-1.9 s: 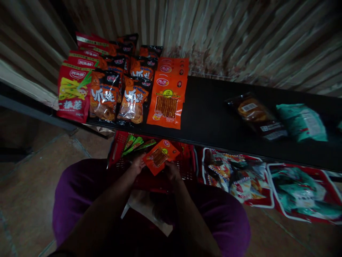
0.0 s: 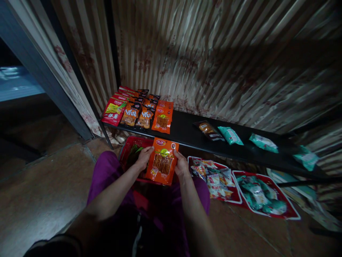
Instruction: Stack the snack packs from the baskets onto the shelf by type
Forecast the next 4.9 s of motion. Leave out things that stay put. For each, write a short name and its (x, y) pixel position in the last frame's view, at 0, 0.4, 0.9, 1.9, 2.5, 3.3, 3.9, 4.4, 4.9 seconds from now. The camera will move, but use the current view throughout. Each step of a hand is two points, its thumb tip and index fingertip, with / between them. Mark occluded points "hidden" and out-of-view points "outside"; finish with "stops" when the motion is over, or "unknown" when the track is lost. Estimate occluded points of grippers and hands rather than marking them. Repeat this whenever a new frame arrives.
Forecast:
orange snack stick pack: (162, 163) (163, 161) (161, 159) (160, 151) (161, 150) (162, 153) (162, 153) (158, 151) (155, 152)
left hand: (155, 147)/(156, 150) (157, 154)/(157, 155) (155, 152)/(156, 151) (154, 154)/(155, 151) (156, 159)/(157, 149) (155, 163)/(158, 151) (158, 157)/(155, 143) (160, 153)/(160, 148) (150, 150)/(152, 151)
right hand: (173, 151)/(173, 151) (174, 149)/(174, 149) (171, 151)/(174, 151) (169, 156)/(170, 153) (167, 164)/(169, 154) (169, 161)/(170, 154) (169, 161)/(169, 155) (160, 162)/(160, 153) (148, 168)/(149, 157)

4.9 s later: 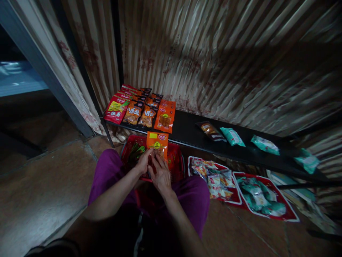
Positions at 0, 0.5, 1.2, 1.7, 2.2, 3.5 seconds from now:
orange snack stick pack: (157, 151) (158, 159) (160, 160) (159, 154) (159, 153) (167, 154)
left hand: (153, 149)/(154, 150) (152, 150)/(152, 152) (154, 153)/(157, 153) (153, 152)/(154, 150) (155, 151)/(155, 149) (161, 156)/(163, 153)
right hand: (150, 167)/(151, 156) (170, 153)/(170, 150) (174, 151)/(173, 151) (169, 157)/(169, 155) (169, 157)/(173, 150) (168, 157)/(165, 155)

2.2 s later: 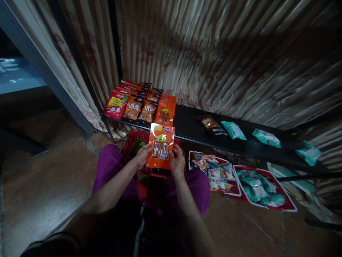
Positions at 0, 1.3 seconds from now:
orange snack stick pack: (160, 147) (168, 148)
left hand: (156, 146)/(156, 144) (162, 150)/(164, 148)
right hand: (170, 151)/(174, 145) (169, 151)/(166, 149)

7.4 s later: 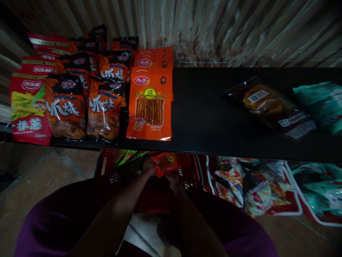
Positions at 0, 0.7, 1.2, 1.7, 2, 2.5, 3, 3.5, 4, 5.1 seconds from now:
orange snack stick pack: (165, 163) (164, 167) (160, 171) (155, 208) outside outside outside outside outside outside
left hand: (156, 162)/(155, 157) (155, 163)/(153, 160) (142, 179)/(146, 176) (127, 194)/(133, 183) (92, 248)/(116, 218) outside outside outside outside outside

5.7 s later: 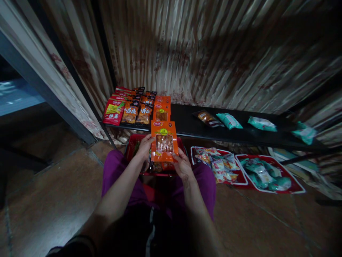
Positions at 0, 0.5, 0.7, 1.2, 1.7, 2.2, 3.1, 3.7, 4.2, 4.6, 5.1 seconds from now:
orange snack stick pack: (164, 142) (164, 141) (164, 141) (164, 141) (164, 140) (163, 141) (153, 139) (161, 154) (163, 154) (164, 153) (160, 149)
left hand: (157, 139)/(157, 136) (160, 154)/(159, 141) (160, 154)/(159, 141) (160, 150)/(152, 135) (157, 150)/(156, 137) (159, 146)/(156, 137) unknown
right hand: (172, 153)/(173, 147) (171, 154)/(172, 146) (172, 153)/(172, 145) (171, 153)/(172, 145) (170, 152)/(172, 144) (168, 152)/(170, 144) (152, 158)/(151, 148) (173, 142)/(173, 141) (175, 144)/(176, 142) (177, 143)/(179, 142) (170, 151)/(172, 149)

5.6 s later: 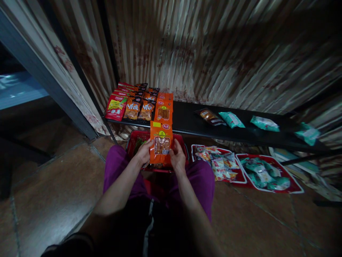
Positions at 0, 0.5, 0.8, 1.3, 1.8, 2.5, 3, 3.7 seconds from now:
orange snack stick pack: (161, 144) (162, 145) (163, 146) (167, 147) (164, 150) (167, 124) (167, 111) (166, 112)
left hand: (155, 140)/(156, 138) (161, 143)/(163, 140) (162, 144)/(164, 141) (163, 148)/(162, 144) (159, 153)/(159, 150) (160, 129)/(161, 126) (161, 116)/(160, 108) (159, 116)/(159, 109)
right hand: (171, 150)/(175, 140) (167, 148)/(167, 142) (162, 149)/(161, 142) (169, 149)/(167, 149) (169, 150)/(168, 151) unknown

